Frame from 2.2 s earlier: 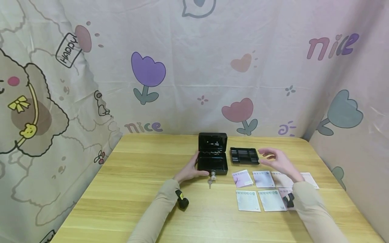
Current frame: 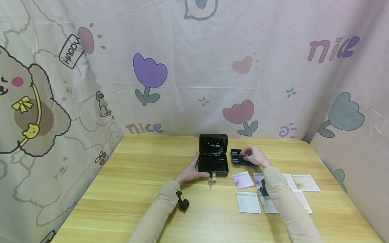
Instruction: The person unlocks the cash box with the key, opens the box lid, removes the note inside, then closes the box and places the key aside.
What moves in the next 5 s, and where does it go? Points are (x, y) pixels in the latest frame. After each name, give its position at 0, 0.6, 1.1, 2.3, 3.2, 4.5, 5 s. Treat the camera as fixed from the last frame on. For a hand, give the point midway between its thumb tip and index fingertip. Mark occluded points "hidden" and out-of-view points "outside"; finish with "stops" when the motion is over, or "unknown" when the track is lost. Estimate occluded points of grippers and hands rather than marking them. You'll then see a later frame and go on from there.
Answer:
black plastic coin tray: (245, 157) (245, 157) (245, 157) (243, 159) (222, 162) (213, 163) (213, 163)
right hand: (241, 158) (242, 160) (243, 160) (239, 161) (220, 163) (211, 164) (210, 165)

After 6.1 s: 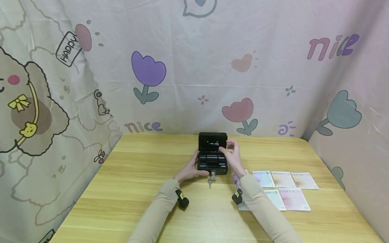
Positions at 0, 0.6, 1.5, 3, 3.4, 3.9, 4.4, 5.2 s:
left hand: (201, 160) (199, 160) (188, 141) (184, 155) (184, 156) (189, 158) (195, 158) (194, 157)
right hand: (220, 145) (224, 139) (223, 141) (219, 162) (221, 164) (221, 164) (221, 165) (217, 174)

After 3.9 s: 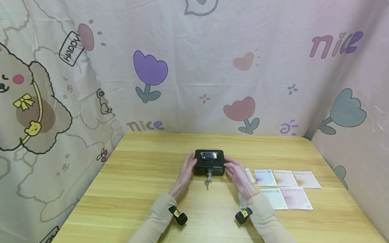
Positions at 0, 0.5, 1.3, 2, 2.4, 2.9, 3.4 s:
right hand: (222, 163) (222, 164) (218, 173) (208, 177) stops

